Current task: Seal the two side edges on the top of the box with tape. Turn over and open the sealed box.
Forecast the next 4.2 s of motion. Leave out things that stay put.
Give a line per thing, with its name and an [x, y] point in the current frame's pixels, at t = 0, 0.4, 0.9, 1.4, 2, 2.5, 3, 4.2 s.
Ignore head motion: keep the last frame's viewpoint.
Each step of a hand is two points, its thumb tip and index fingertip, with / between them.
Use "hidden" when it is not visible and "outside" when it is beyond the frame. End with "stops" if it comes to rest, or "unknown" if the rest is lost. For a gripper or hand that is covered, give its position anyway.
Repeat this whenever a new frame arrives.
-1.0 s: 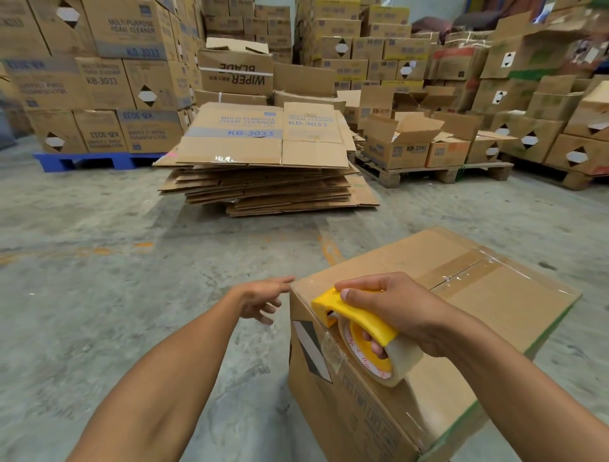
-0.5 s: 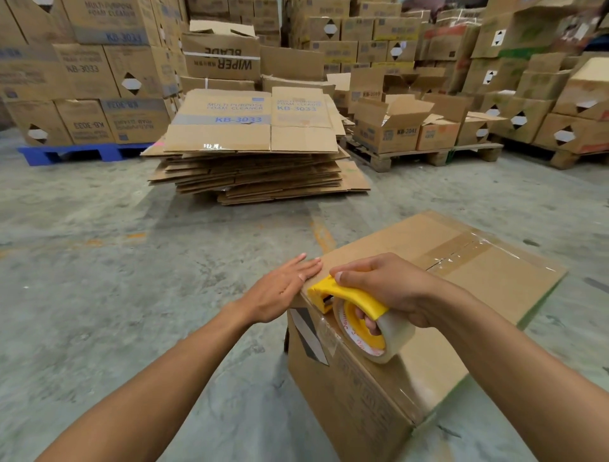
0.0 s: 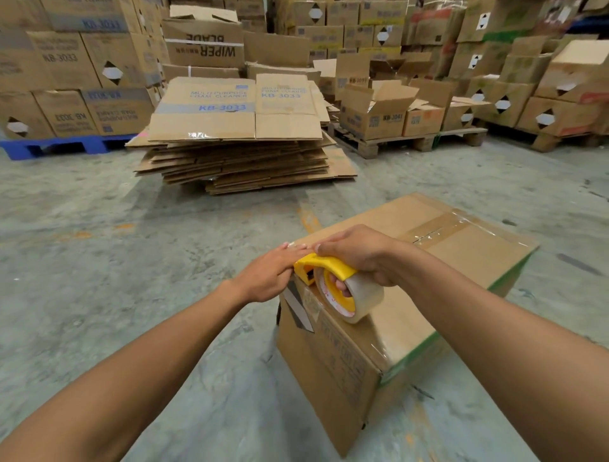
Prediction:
cardboard box with green stripe: [404, 305] [430, 351] [440, 357] [444, 365] [448, 345] [443, 338] [451, 333] [385, 362]
yellow tape dispenser with clear tape: [341, 287] [394, 360] [436, 393] [503, 422] [516, 435] outside outside outside
left hand: [293, 263]/[318, 252] [281, 312]/[310, 297] [367, 341]/[376, 311] [380, 389]/[381, 333] [367, 346]/[378, 308] [448, 418]/[448, 350] [457, 425]/[467, 362] [239, 406]/[273, 374]
right hand: [316, 248]/[313, 258] [361, 319]/[353, 318] [416, 364]/[403, 356] [483, 399]/[461, 389] [506, 410]/[487, 398] [558, 435]/[527, 417] outside outside

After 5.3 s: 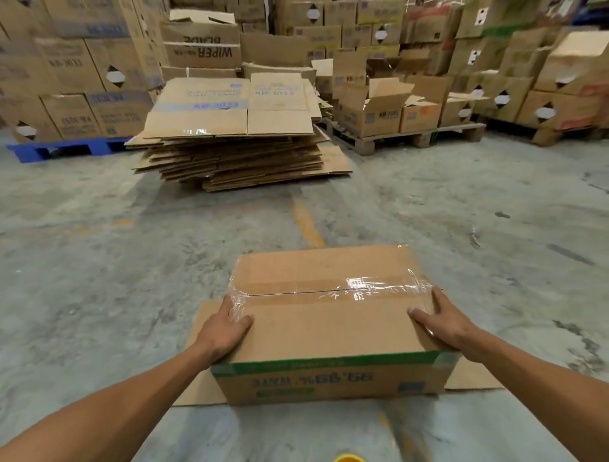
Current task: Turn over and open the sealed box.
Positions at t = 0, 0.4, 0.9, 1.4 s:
cardboard box with green stripe: [333, 324] [316, 246] [310, 288] [311, 289]
left hand: [251, 311]/[232, 290] [224, 278]/[186, 247] [212, 287]/[200, 280] [211, 266]/[214, 266]
right hand: [407, 306]/[432, 286] [408, 264]/[443, 228] [418, 274]/[416, 270] [405, 244]/[400, 248]

